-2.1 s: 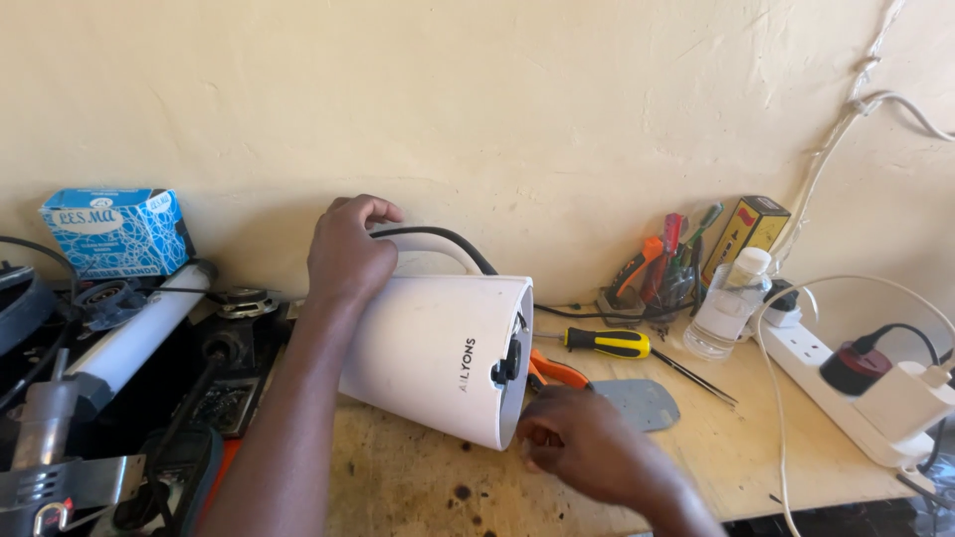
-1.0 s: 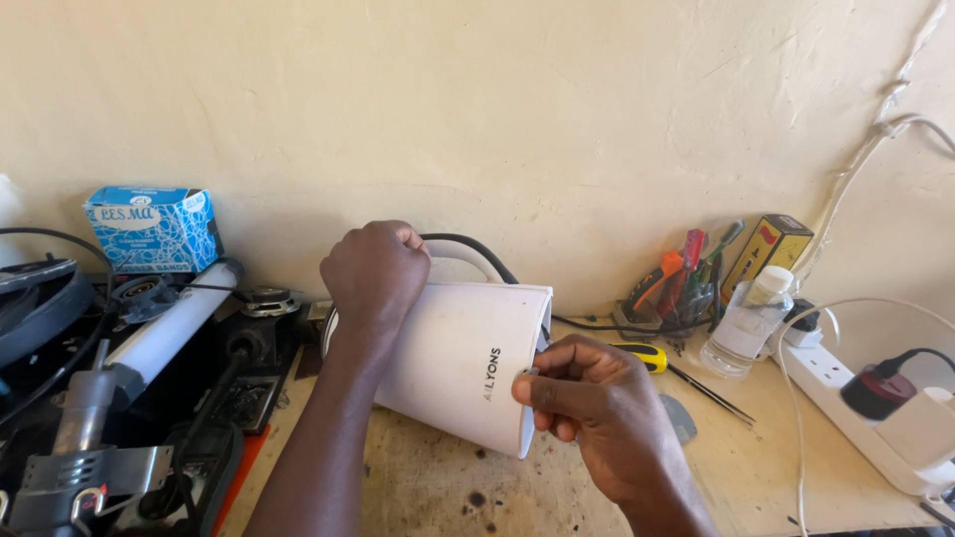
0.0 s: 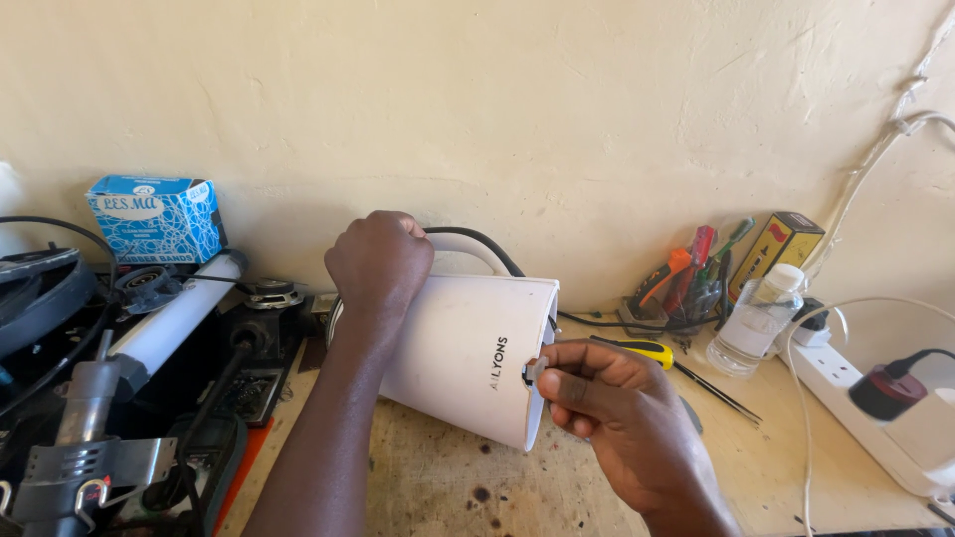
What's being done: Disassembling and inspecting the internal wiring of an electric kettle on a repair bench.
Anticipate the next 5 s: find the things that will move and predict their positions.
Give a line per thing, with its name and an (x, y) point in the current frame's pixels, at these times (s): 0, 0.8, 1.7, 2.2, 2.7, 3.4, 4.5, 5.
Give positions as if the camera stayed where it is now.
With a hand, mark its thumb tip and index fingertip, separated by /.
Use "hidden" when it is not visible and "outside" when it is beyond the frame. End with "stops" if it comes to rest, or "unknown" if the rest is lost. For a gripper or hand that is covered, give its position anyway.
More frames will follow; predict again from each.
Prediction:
small translucent grey plastic piece: (536, 368) (532, 372) (533, 367) (536, 367) (536, 369) (535, 368) (545, 350) (541, 351)
left hand: (396, 255)/(425, 257) (398, 256)/(425, 256) (397, 258)/(415, 262) (396, 259)/(409, 260) (395, 260)/(405, 258) (395, 259)/(406, 260) (537, 350)/(556, 318) (548, 357)/(554, 303)
right hand: (545, 381)/(537, 364) (538, 381)/(524, 367) (536, 375)/(526, 367) (540, 378)/(535, 365) (541, 381)/(544, 365) (536, 376)/(539, 368) (558, 356)/(548, 347) (561, 325)/(559, 314)

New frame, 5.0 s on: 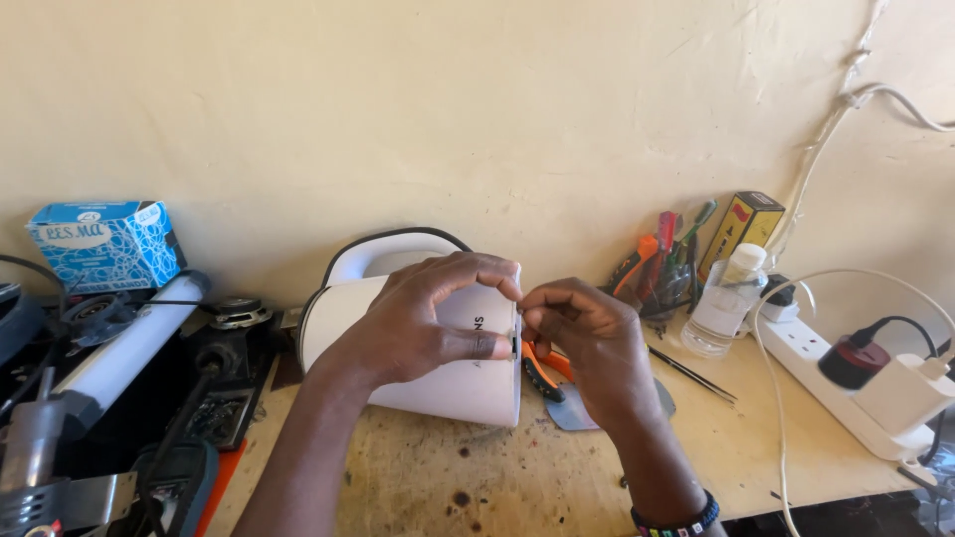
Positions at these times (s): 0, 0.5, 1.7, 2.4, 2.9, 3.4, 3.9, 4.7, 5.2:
white electric kettle: (418, 340) (418, 338) (417, 339) (418, 340) (418, 342) (420, 341) (411, 337) (456, 301) (454, 303)
left hand: (513, 352)/(517, 298) (512, 352)/(522, 317) (501, 353)/(522, 327) (504, 354)/(522, 328) (500, 358)/(523, 331) (459, 279)/(467, 267) (379, 254)/(385, 255) (415, 242)/(377, 250) (380, 223)/(379, 257)
right hand: (529, 319)/(526, 308) (520, 343)/(505, 338) (523, 345)/(514, 350) (519, 345)/(510, 322) (515, 335)/(515, 335) (561, 309)/(549, 296) (499, 203)/(488, 196) (56, 247)/outside outside

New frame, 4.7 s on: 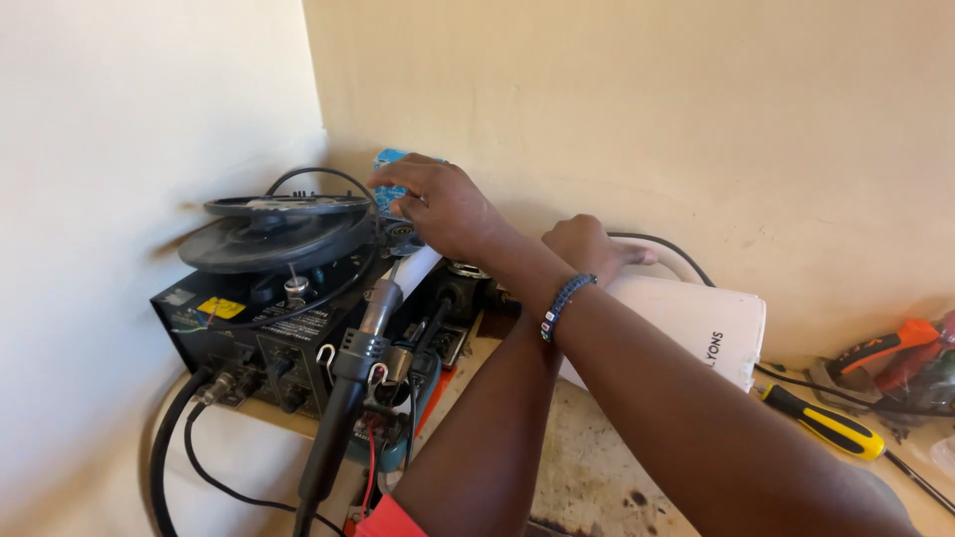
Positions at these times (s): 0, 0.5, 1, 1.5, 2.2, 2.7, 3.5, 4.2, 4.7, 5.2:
white electric kettle: (679, 325) (669, 326) (632, 358) (614, 343) (615, 335) (609, 330) (642, 318) (668, 341) (675, 337) (669, 332)
small translucent grey plastic piece: hidden hidden (717, 392) (694, 379) (688, 354) (665, 337) (713, 388) (721, 434) (721, 429) (719, 423)
round black kettle bottom cover: (288, 206) (277, 209) (770, 132) (804, 342) (789, 354) (770, 359) (771, 331) (746, 342) (781, 327) (795, 330)
left hand: (651, 260)/(603, 257) (617, 235)/(598, 263) (630, 273)/(575, 253) (597, 262)/(581, 234) (593, 267)/(586, 235) (588, 267)/(581, 233) (592, 243)/(599, 213) (669, 311)/(692, 257) (762, 365)/(734, 294) (749, 356)/(735, 284)
right hand: (398, 193)/(364, 176) (355, 208)/(347, 197) (870, 116)/(894, 88) (818, 303)/(779, 299) (782, 330)/(739, 323) (779, 328)/(754, 325) (781, 310)/(728, 335) (749, 308)/(699, 324) (782, 308)/(737, 326) (842, 296)/(840, 324)

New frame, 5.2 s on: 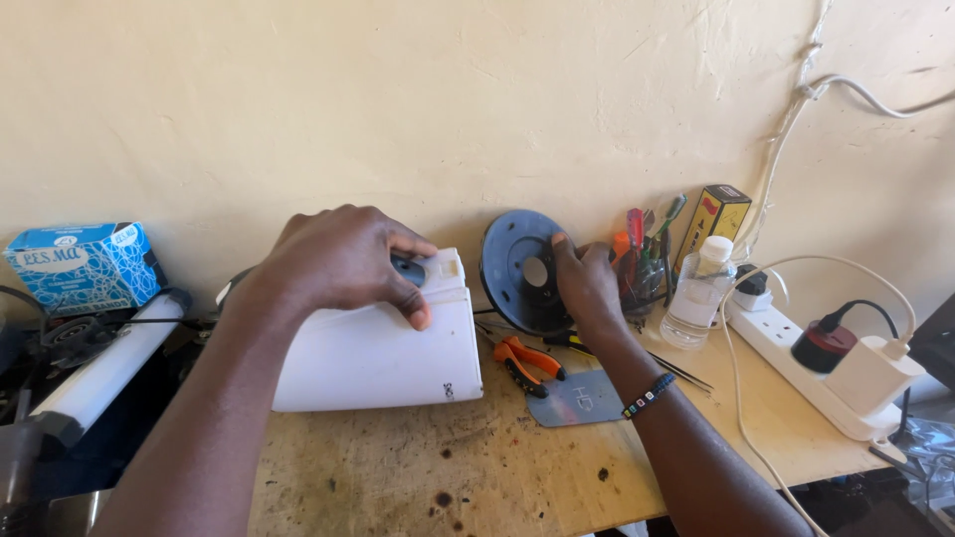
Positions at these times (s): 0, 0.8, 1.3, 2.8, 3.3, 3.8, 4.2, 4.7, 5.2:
small translucent grey plastic piece: (477, 389) (487, 363) (491, 371) (492, 382) (490, 384) (485, 390) (479, 347) (491, 346) (495, 351)
round black kettle bottom cover: (533, 272) (530, 350) (530, 350) (530, 350) (532, 345) (532, 344) (518, 261) (485, 265) (480, 273)
left hand: (440, 330)/(431, 258) (449, 304)/(433, 243) (456, 307)/(447, 245) (468, 356)/(461, 270) (456, 346)/(440, 281) (451, 338)/(437, 272) (411, 296)/(397, 217) (427, 299)/(413, 215) (435, 299)/(424, 214)
right hand: (555, 229)/(573, 252) (478, 285)/(475, 299) (488, 290)/(486, 304) (483, 352)/(457, 243) (512, 426)/(490, 309) (507, 403)/(494, 299) (518, 272)/(505, 213) (471, 304)/(470, 206) (473, 302)/(459, 206)

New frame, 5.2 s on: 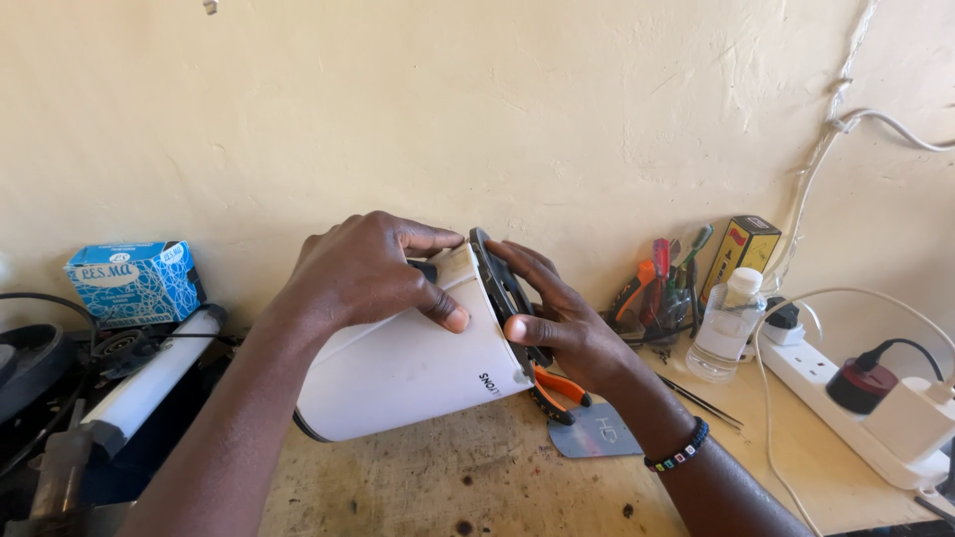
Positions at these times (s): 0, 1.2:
right hand: (501, 327)/(488, 232) (506, 346)/(487, 236)

